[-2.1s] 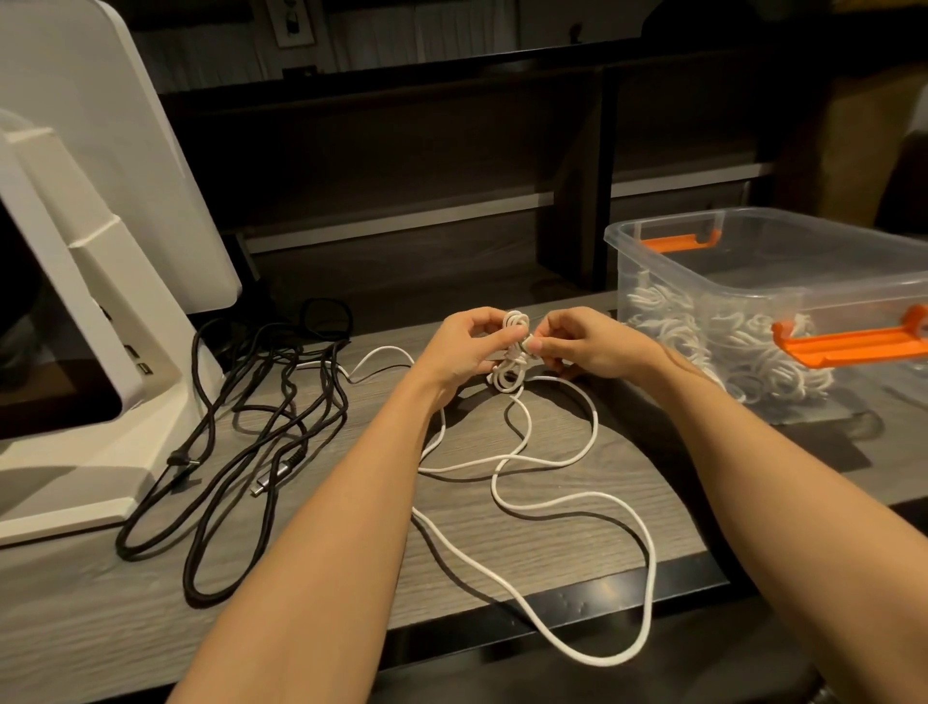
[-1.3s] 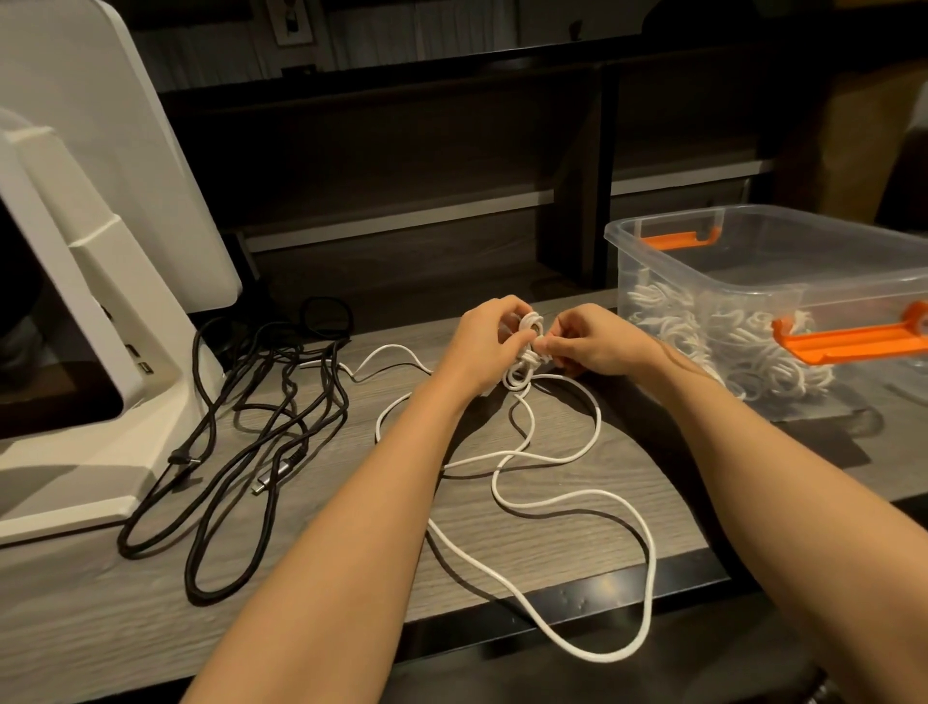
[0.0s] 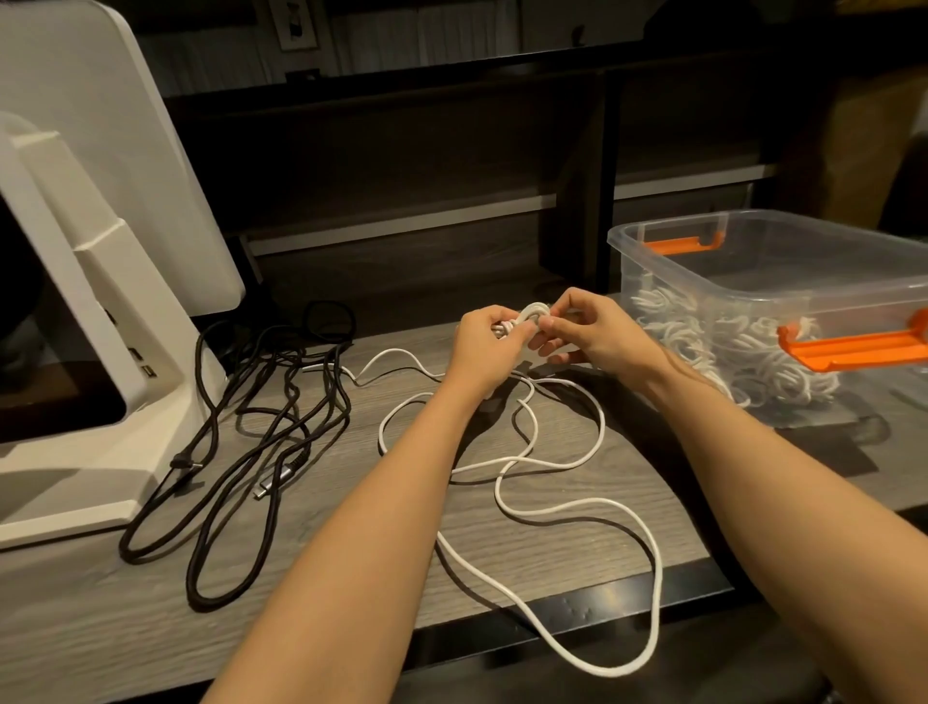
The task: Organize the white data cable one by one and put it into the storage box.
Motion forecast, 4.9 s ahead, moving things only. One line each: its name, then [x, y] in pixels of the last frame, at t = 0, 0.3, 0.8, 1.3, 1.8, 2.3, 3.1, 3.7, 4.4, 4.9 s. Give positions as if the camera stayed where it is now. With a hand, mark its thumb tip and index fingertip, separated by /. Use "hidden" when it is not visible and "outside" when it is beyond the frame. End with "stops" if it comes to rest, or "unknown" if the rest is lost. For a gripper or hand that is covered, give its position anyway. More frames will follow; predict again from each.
white data cable: [525, 322] [524, 326] [528, 326] [602, 225] [722, 215] hidden hidden hidden hidden hidden
white data cable: [513, 464] [513, 464] [513, 464] [513, 464] [513, 464] [513, 464] [513, 464] [522, 409] [499, 381] [496, 388]
left hand: [531, 319]/[530, 318] [529, 323]/[525, 314] [512, 333]/[513, 317] [578, 240]/[575, 233] [681, 235]/[693, 240] [664, 227]/[679, 236] [519, 388]/[515, 418] [463, 374]/[484, 384] [457, 336]/[448, 318] [460, 319]/[476, 324]
right hand: [540, 317]/[542, 321] [535, 323]/[537, 327] [549, 299]/[560, 308] [599, 211]/[639, 199] [737, 200]/[771, 194] [695, 220]/[682, 238] [542, 460]/[538, 436] [552, 387]/[549, 377] [558, 333]/[536, 328] [545, 319]/[531, 300]

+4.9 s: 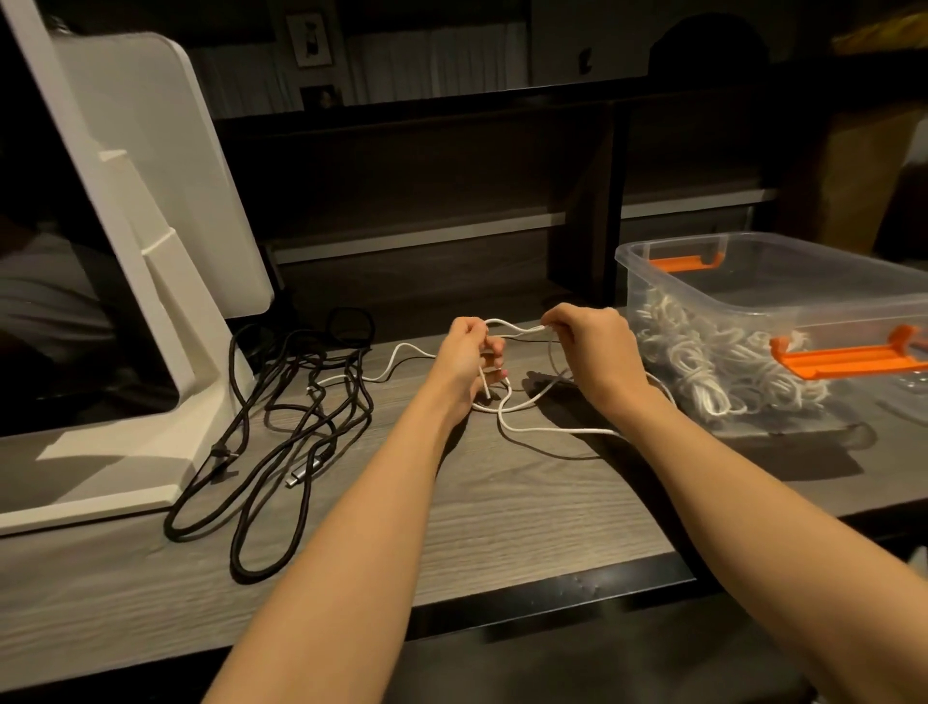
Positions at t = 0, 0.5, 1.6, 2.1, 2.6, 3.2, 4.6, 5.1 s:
white data cable: [510, 392] [507, 385] [518, 394] [510, 380] [521, 380] [519, 380] [521, 363] [523, 339]
left hand: [479, 327]/[493, 332] [467, 313]/[502, 324] [534, 330]/[526, 367] [459, 311]/[493, 307] [493, 317]/[506, 359] [501, 318]/[515, 354] [510, 319]/[518, 380] [515, 320]/[538, 343]
right hand: [558, 329]/[545, 311] [526, 347]/[522, 336] [538, 332]/[543, 324] [559, 360]/[551, 365] [517, 331]/[518, 336] [535, 335]/[534, 348] [531, 328]/[528, 322] [555, 343]/[565, 352]

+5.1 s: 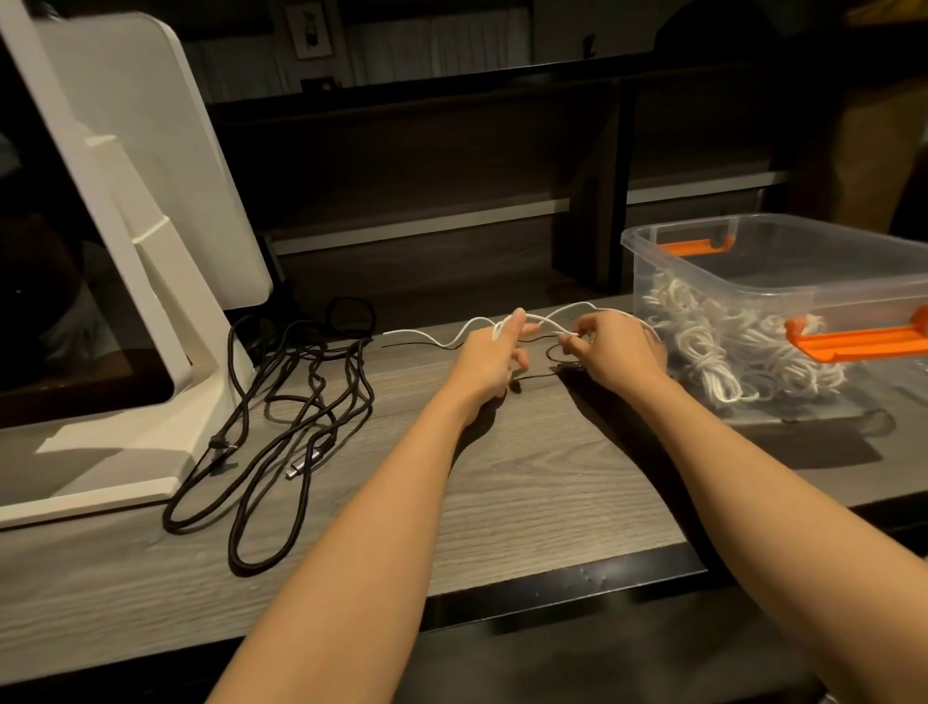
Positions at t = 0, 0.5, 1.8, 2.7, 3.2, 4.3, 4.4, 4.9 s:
white data cable: [525, 325] [508, 363] [537, 348] [479, 348] [528, 364] [500, 357] [507, 362] [489, 353]
left hand: [517, 307]/[541, 330] [476, 296]/[504, 332] [556, 309]/[537, 374] [446, 287]/[474, 343] [561, 315]/[548, 374] [486, 292]/[516, 362] [502, 297]/[534, 366] [496, 300]/[525, 352]
right hand: [558, 330]/[569, 340] [563, 347]/[552, 352] [549, 312]/[551, 322] [517, 360]/[524, 378] [549, 322]/[549, 317] [516, 357]/[511, 370] [519, 342]/[510, 349] [539, 325]/[534, 335]

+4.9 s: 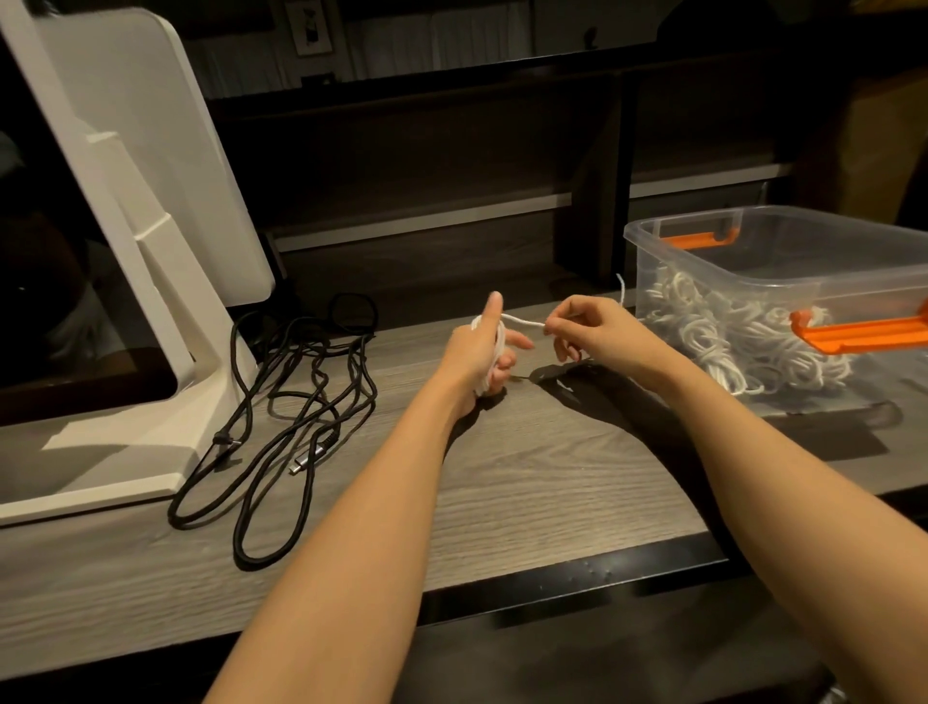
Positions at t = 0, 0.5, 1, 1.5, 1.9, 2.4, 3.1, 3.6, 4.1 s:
white data cable: [493, 348] [466, 346] [513, 358] [523, 350] [530, 355] [509, 344] [534, 367] [495, 350] [515, 370]
left hand: [499, 295]/[529, 347] [426, 294]/[472, 318] [505, 287]/[526, 366] [507, 287]/[547, 378] [499, 284]/[566, 365] [468, 293]/[502, 335] [521, 308]/[537, 344] [476, 303]/[478, 329] [506, 318]/[515, 353]
right hand: [543, 320]/[538, 330] [551, 347]/[545, 356] [537, 331]/[533, 312] [533, 306]/[534, 315] [528, 332]/[536, 342] [514, 364]/[526, 389] [521, 327]/[535, 353] [494, 376]/[500, 401] [509, 342]/[508, 355]

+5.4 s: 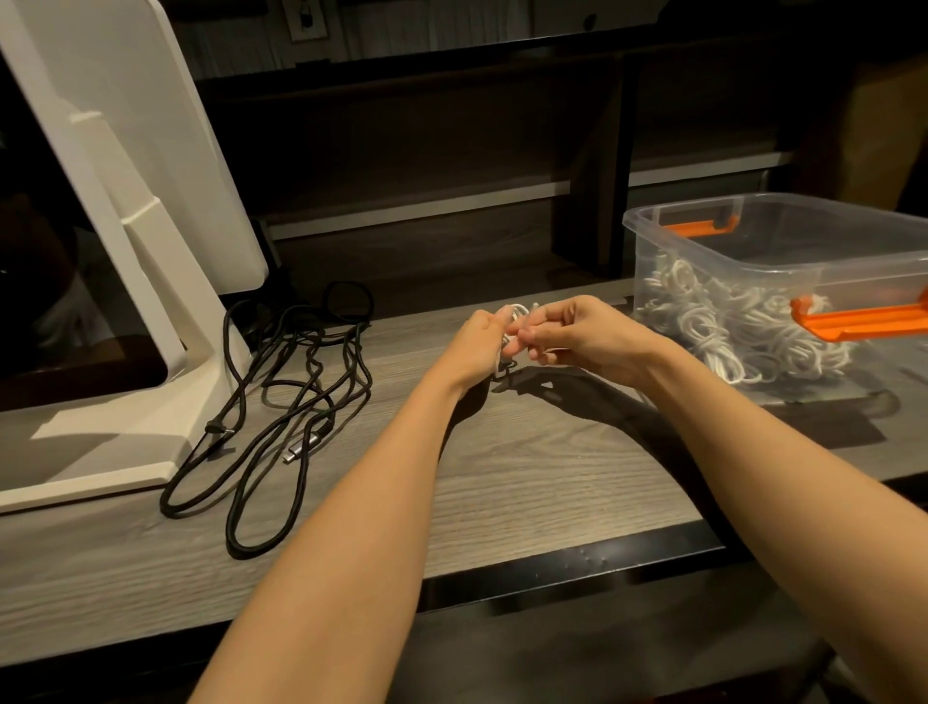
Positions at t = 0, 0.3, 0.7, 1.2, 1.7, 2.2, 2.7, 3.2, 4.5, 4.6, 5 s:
white data cable: [512, 332] [506, 333] [530, 324] [540, 324] [538, 325] [533, 335] [550, 343] [560, 340] [558, 254] [577, 239] [678, 204]
left hand: [507, 307]/[525, 333] [506, 302]/[520, 326] [523, 304]/[523, 314] [559, 344]/[547, 308] [553, 336]/[542, 312] [544, 322]/[536, 305] [558, 333]/[554, 323] [565, 327]/[566, 316] [562, 253]/[539, 245] [582, 239]/[564, 239] [663, 227]/[638, 198]
right hand: [519, 333]/[510, 342] [513, 333]/[517, 359] [524, 331]/[535, 354] [540, 327]/[542, 339] [556, 316]/[563, 320] [536, 306]/[529, 322] [564, 298]/[559, 301] [581, 294]/[577, 297] [595, 239]/[582, 243] [612, 213]/[599, 217] [720, 189]/[699, 192]

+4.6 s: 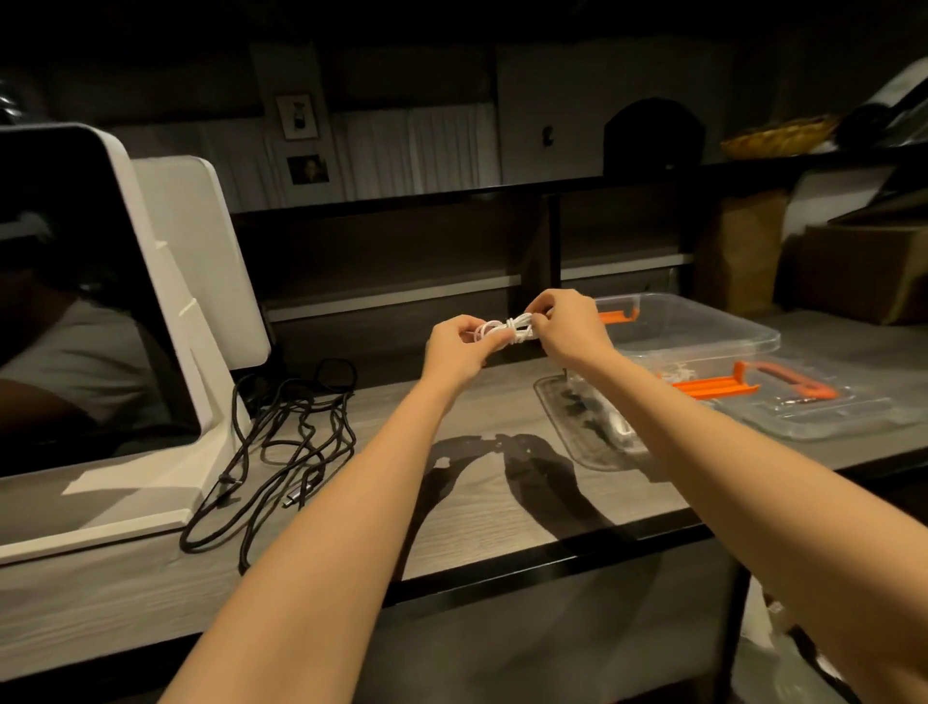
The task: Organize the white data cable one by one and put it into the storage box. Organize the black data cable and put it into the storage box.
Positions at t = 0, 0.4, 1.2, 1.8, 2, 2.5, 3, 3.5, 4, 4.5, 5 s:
white data cable: [508, 328] [574, 305] [635, 343] stops
black data cable: [287, 454] [287, 454] [287, 454] [287, 454] [287, 454] [287, 454] [267, 441] [286, 434] [389, 391] [413, 406] [428, 408]
left hand: [511, 328]/[500, 327] [567, 320]/[551, 299] [604, 310]/[611, 322] [567, 300]/[577, 303] [529, 306]/[536, 312] [431, 370]/[438, 379] [372, 430]/[351, 414] [361, 436]/[356, 437] [435, 419]/[441, 411] [362, 407]/[359, 406] [397, 400]/[398, 398]
right hand: [533, 309]/[526, 311] [603, 295]/[592, 296] [651, 325]/[649, 325] [580, 303]/[585, 314] [542, 312]/[546, 321] [443, 369]/[447, 373] [405, 413]/[410, 418] [387, 416]/[363, 406] [439, 393]/[434, 396] [464, 388]/[462, 378] [422, 401]/[402, 371]

